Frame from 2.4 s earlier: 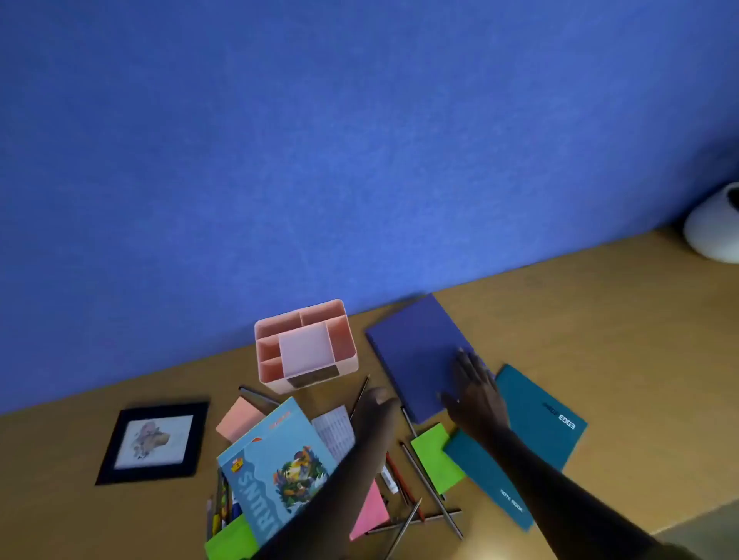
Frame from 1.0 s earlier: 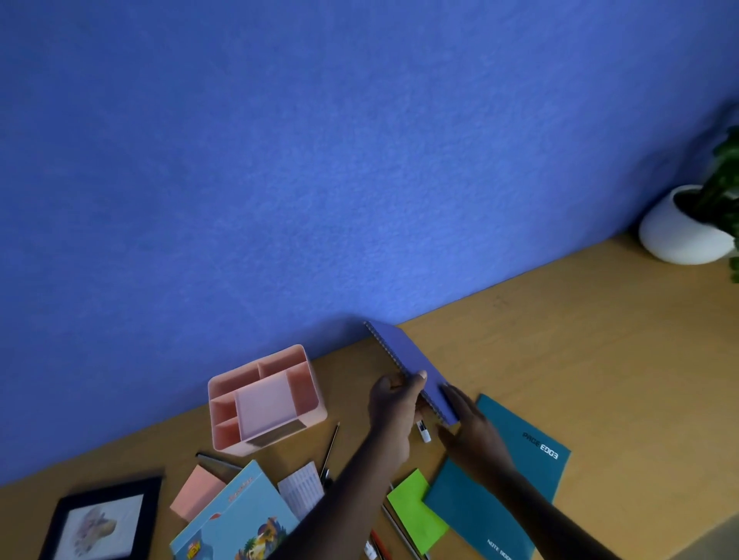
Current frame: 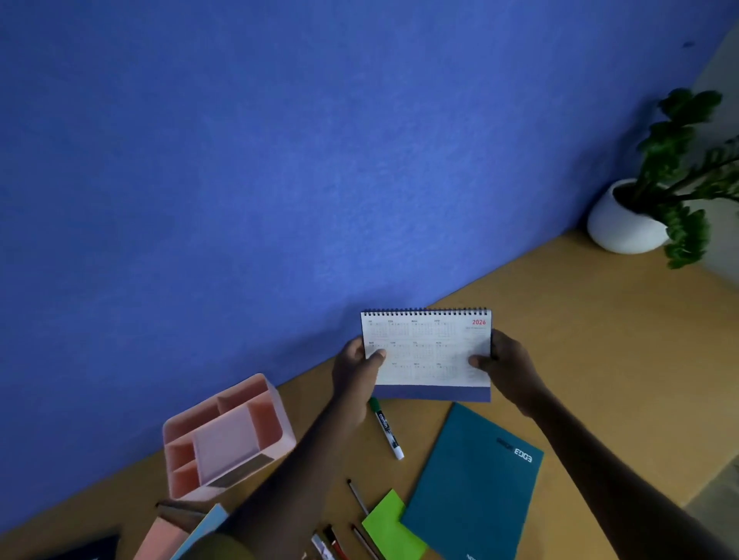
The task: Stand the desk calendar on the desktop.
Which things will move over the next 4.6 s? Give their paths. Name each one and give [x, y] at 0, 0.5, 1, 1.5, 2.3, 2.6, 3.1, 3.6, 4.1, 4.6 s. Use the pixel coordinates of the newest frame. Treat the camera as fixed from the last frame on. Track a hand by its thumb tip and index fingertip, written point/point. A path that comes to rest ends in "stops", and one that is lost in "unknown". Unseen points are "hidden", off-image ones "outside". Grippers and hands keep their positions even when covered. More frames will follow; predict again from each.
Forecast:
white spiral desk calendar with blue base: [427, 352] [445, 327] [437, 321] [434, 313] [434, 320] [432, 321] [430, 317] [430, 317] [433, 319] [437, 320]
left hand: [384, 353]/[380, 343] [406, 346]/[409, 318] [408, 349]/[390, 310] [407, 351]/[389, 306] [406, 368]/[397, 339] [399, 375]/[396, 337] [398, 376]/[394, 335] [395, 373]/[395, 340] [389, 364]/[386, 343] [458, 447]/[446, 426]
right hand: [478, 365]/[470, 343] [496, 330]/[504, 305] [490, 320]/[494, 292] [491, 318]/[490, 290] [485, 335]/[479, 313] [480, 335]/[473, 314] [476, 336]/[468, 318] [476, 335]/[469, 319] [484, 332]/[489, 310] [484, 457]/[490, 440]

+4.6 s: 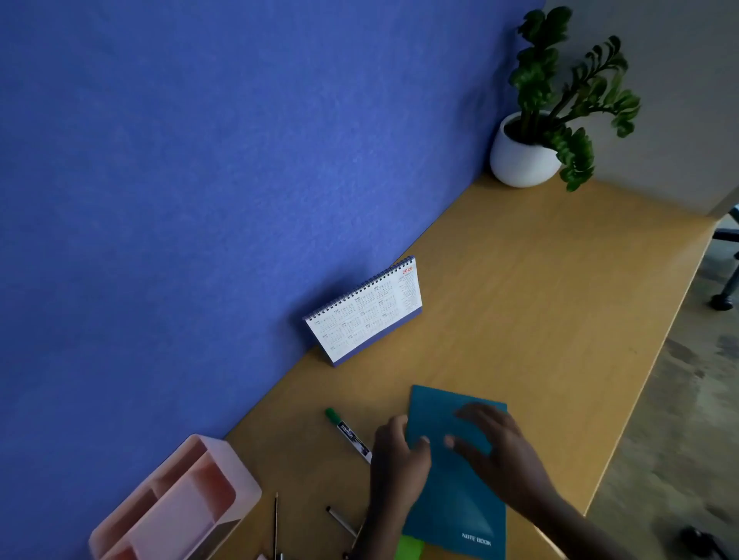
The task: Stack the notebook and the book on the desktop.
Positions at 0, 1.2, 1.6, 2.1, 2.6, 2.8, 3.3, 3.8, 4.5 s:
teal notebook: [454, 473] [469, 464] [484, 411] [487, 386] [483, 390] [487, 384] stops
left hand: [424, 436]/[408, 417] [440, 447]/[449, 435] [452, 422]/[449, 405] [476, 410]/[444, 396] [455, 414]/[440, 407] [458, 411]/[446, 408] [421, 468]/[427, 461] outside outside
right hand: [449, 440]/[453, 417] [502, 467]/[504, 431] [523, 392]/[516, 381] [516, 360]/[507, 348] [513, 364]/[505, 348] [513, 363]/[504, 347] [436, 418]/[430, 403] [310, 541]/[298, 528] outside

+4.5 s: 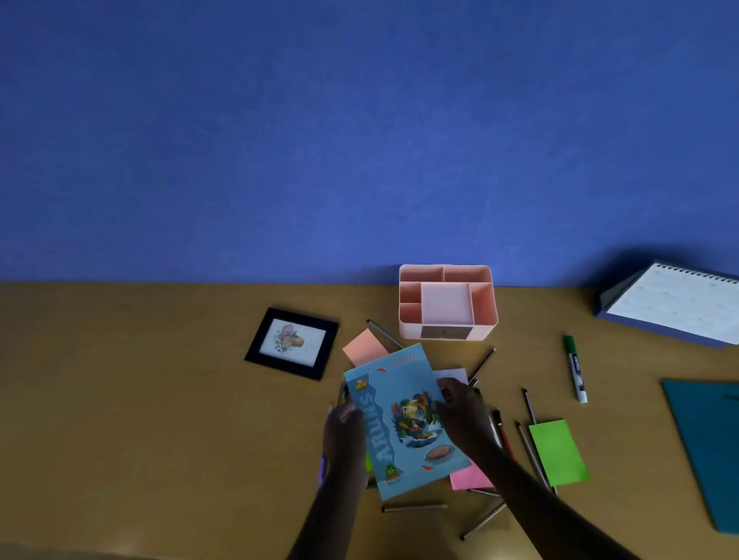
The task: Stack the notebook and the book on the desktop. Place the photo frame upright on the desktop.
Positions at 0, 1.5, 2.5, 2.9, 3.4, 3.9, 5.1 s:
light blue illustrated book: [406, 419] [602, 425] outside outside outside outside hidden
left hand: [362, 412]/[367, 408] [565, 401]/[571, 399] [714, 468]/outside [698, 458]/[704, 444] [690, 466]/[690, 457] [534, 444]/[535, 446] [289, 414]/[296, 409]
right hand: [430, 399]/[432, 400] [658, 415]/[651, 400] outside outside outside [647, 483]/[640, 478] [350, 378]/[349, 372]

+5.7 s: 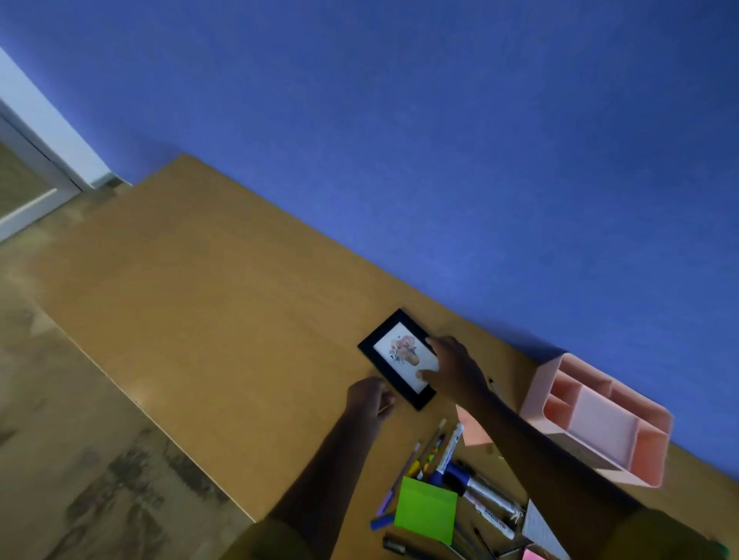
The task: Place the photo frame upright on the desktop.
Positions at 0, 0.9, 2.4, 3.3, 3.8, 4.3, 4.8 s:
black photo frame with flower picture: [404, 357] [403, 354] [402, 325] [395, 304] [391, 300] stops
left hand: [385, 390]/[389, 386] [398, 378]/[395, 383] [374, 342]/[382, 324] [364, 316]/[375, 297] [362, 314]/[373, 296] [362, 356]/[357, 335] [421, 434]/[420, 422]
right hand: [419, 373]/[430, 338] [432, 367]/[434, 334] [416, 320]/[414, 308] [410, 305]/[408, 294] [405, 300]/[403, 289] [434, 322]/[435, 305] [473, 414]/[471, 396]

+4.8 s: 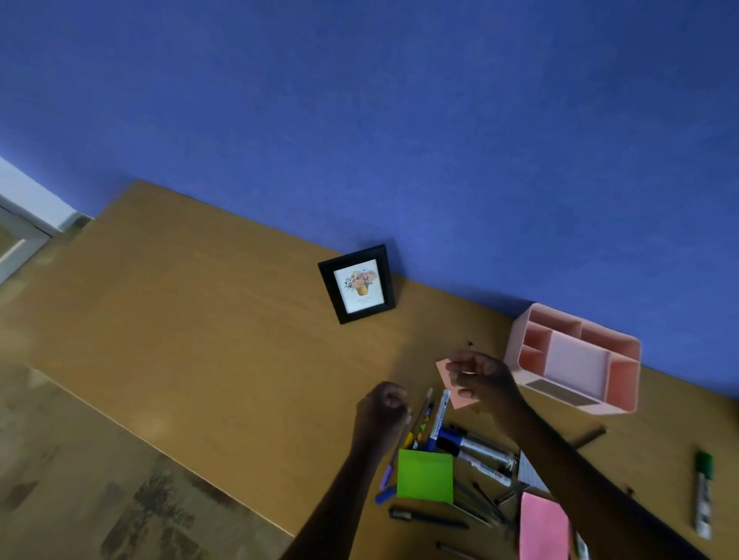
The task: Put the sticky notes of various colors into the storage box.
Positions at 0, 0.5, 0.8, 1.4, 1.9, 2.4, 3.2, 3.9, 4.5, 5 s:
green sticky note pad: [425, 476] [425, 476] [433, 477] [449, 481] [497, 461] [557, 387] [561, 323] [551, 325] [557, 329] [557, 329]
left hand: [408, 409]/[406, 398] [441, 482]/[435, 446] [440, 480]/[440, 455] [463, 477]/[457, 466] [508, 449]/[509, 438] [563, 370]/[567, 368] [558, 308]/[556, 306] [542, 322]/[548, 314] [462, 346]/[465, 335] [437, 367]/[436, 356]
right hand: [455, 380]/[450, 363] [474, 441]/[468, 424] [486, 458]/[485, 443] [498, 496]/[495, 478] [531, 480]/[528, 458] [604, 395]/[597, 380] [597, 321]/[588, 314] [574, 335]/[566, 319] [544, 358]/[537, 353] [470, 420]/[474, 404]

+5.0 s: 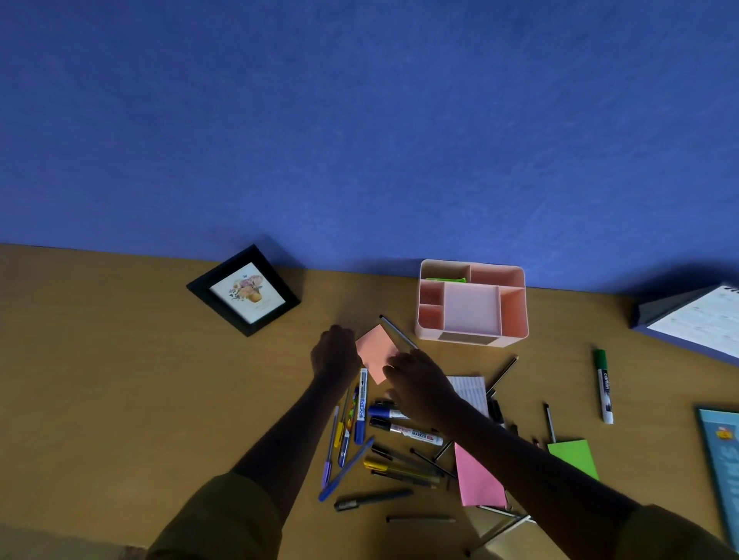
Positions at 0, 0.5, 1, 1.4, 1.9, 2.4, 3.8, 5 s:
peach sticky note pad: [376, 352] [377, 353] [380, 350] [388, 328] [442, 268] [453, 264] [451, 276] [451, 276]
left hand: [351, 350]/[348, 339] [357, 343]/[350, 342] [365, 341]/[362, 336] [367, 316]/[369, 306] [425, 262]/[429, 252] [438, 249]/[441, 244] [428, 277]/[433, 272] [456, 391]/[460, 388]
right hand: [390, 391]/[392, 374] [392, 399]/[394, 378] [393, 387]/[388, 366] [405, 316]/[402, 302] [465, 260]/[461, 252] [478, 254]/[470, 250] [481, 291]/[480, 279] [484, 390]/[489, 395]

